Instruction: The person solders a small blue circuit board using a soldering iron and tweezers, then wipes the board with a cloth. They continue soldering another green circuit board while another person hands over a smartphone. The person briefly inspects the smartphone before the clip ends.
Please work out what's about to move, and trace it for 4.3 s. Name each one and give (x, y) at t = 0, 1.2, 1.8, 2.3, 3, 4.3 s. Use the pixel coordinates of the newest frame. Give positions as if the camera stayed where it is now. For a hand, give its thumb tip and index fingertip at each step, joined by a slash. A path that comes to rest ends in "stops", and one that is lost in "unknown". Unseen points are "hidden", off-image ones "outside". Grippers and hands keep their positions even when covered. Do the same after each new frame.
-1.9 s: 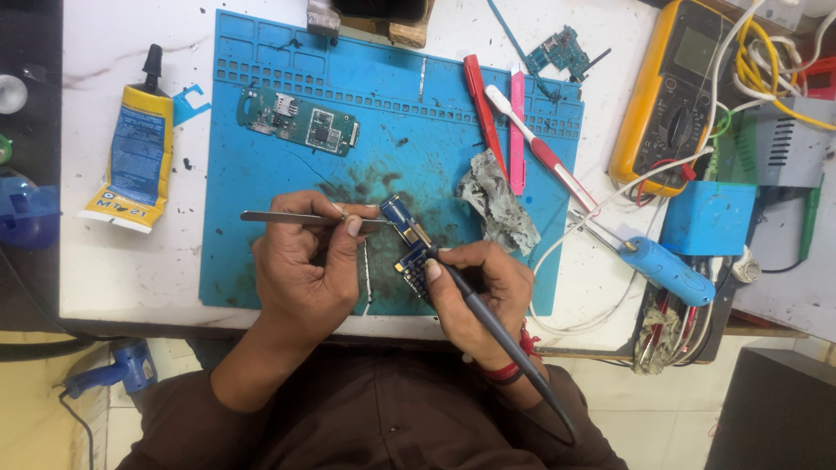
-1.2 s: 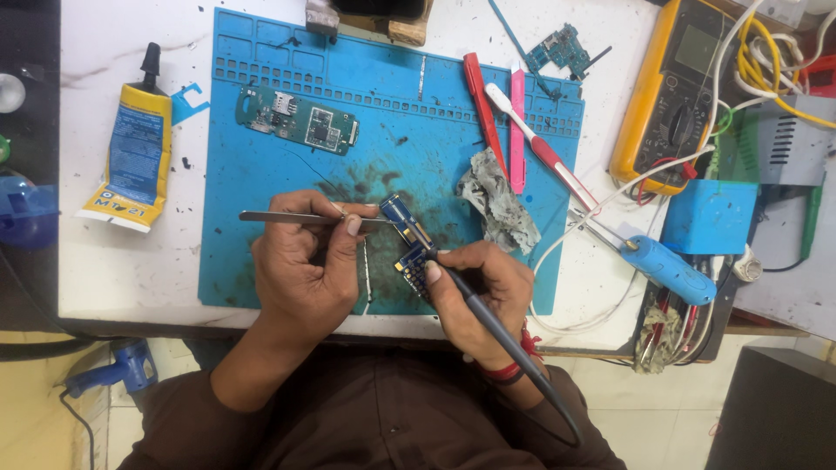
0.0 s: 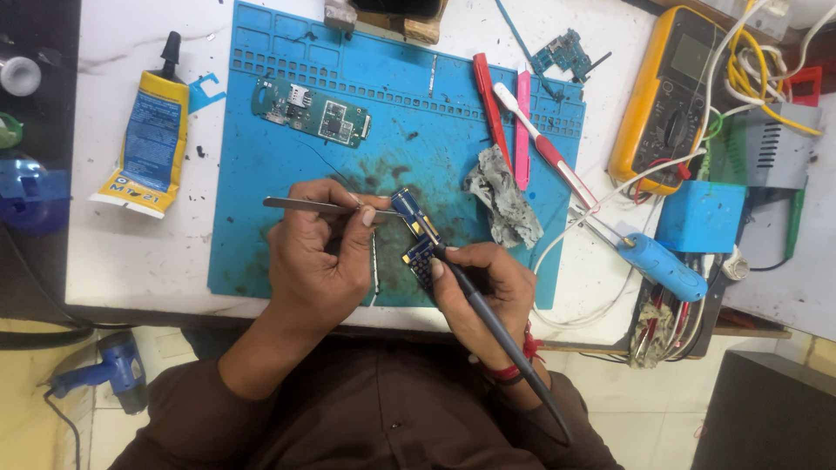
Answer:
metal tweezers: (332, 209) (333, 211) (324, 214) (311, 217) (315, 219) (342, 233)
gray soldering iron: (479, 305) (476, 305) (461, 303) (465, 308) (479, 320) (470, 323)
blue circuit board with gold pads: (423, 236) (424, 239) (426, 249) (427, 249) (432, 239) (437, 245)
left hand: (370, 208)/(350, 195) (370, 210)/(350, 197) (359, 215)/(339, 200) (348, 218)/(325, 200) (353, 214)/(337, 206) (376, 231)/(359, 221)
right hand: (438, 263)/(452, 256) (434, 263)/(447, 255) (416, 283)/(451, 241) (429, 279)/(445, 239) (450, 298)/(478, 253) (432, 279)/(447, 275)

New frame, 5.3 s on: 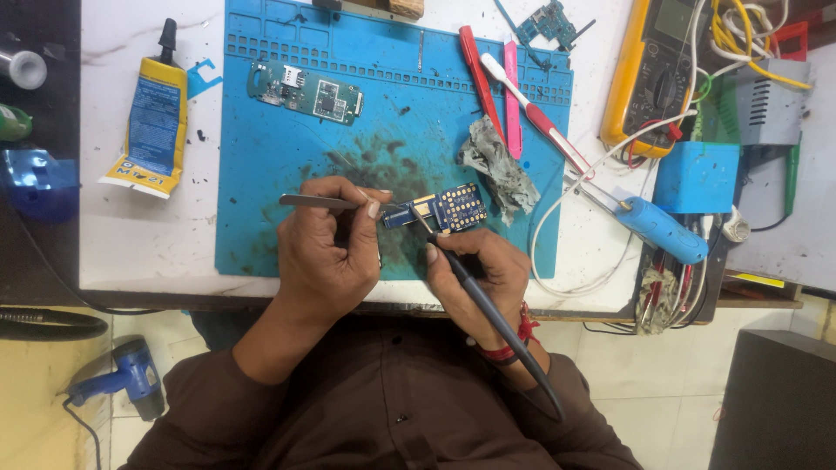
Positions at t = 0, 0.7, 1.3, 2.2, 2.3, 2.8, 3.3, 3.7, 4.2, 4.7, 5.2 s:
metal tweezers: (341, 204) (339, 204) (395, 232) (261, 190) (275, 155) (256, 100) (287, 195) (313, 200) (329, 215) (398, 223) (294, 241)
gray soldering iron: (472, 287) (472, 289) (525, 296) (512, 301) (463, 295) (449, 266) (468, 262) (508, 273) (518, 273) (528, 273) (530, 273)
blue circuit board with gold pads: (434, 211) (432, 211) (438, 214) (415, 164) stops
green circuit board: (306, 93) (306, 93) (306, 93) (306, 93) (306, 93) (311, 109) (320, 182) (344, 206) (366, 214) (394, 210) (401, 212)
left hand: (373, 202)/(356, 192) (372, 202)/(355, 192) (394, 240)/(393, 208) (303, 181)/(295, 169) (313, 164)/(285, 127) (300, 134)/(259, 99) (347, 231)/(320, 182) (349, 223)/(332, 182) (365, 235)/(349, 190) (412, 231)/(406, 201) (317, 219)/(311, 208)
right hand: (433, 249)/(446, 243) (435, 251)/(446, 246) (505, 262)/(519, 248) (467, 251)/(475, 223) (425, 259)/(435, 228) (396, 255)/(441, 196) (425, 246)/(456, 203) (465, 245)/(504, 207) (481, 244)/(517, 209) (497, 249)/(527, 216) (508, 255)/(525, 217)

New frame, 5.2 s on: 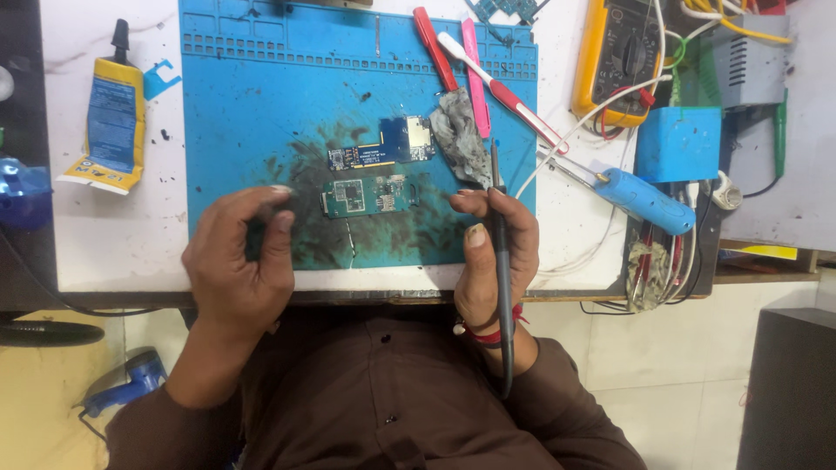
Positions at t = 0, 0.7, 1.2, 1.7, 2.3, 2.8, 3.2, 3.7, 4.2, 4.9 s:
metal tweezers: (259, 228) (316, 199) (321, 194) stops
gray soldering iron: (502, 251) (469, 266) (467, 263) stops
left hand: (281, 206)/(275, 196) (368, 190)/(355, 184) stops
right hand: (478, 234)/(494, 194) (429, 234)/(438, 223) (422, 230)/(431, 222) stops

